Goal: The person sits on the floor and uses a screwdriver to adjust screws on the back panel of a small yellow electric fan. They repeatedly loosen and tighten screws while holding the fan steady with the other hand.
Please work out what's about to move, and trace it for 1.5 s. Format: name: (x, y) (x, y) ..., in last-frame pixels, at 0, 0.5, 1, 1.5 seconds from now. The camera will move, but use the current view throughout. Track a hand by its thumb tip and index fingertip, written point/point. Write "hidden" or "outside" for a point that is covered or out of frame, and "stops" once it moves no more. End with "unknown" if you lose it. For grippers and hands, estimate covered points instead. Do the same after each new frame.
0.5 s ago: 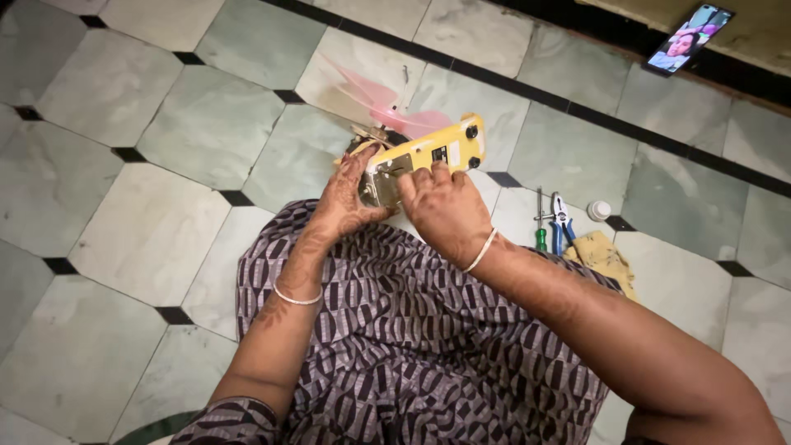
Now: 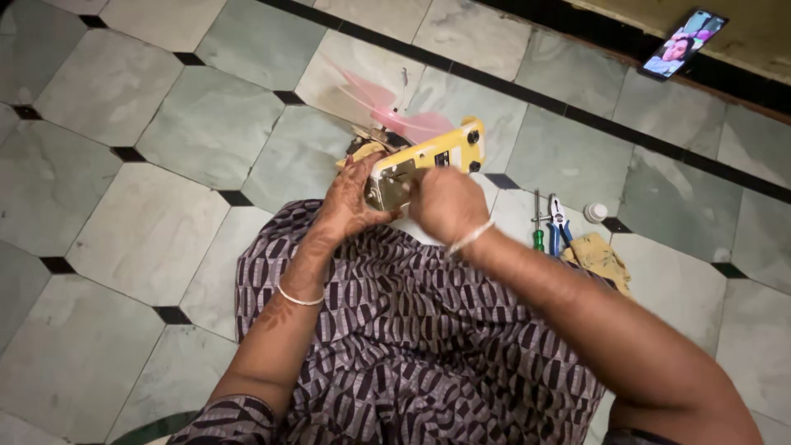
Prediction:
right hand: (419, 201)/(421, 199) (417, 207)/(415, 190) (415, 194)/(423, 177) (413, 201)/(418, 185)

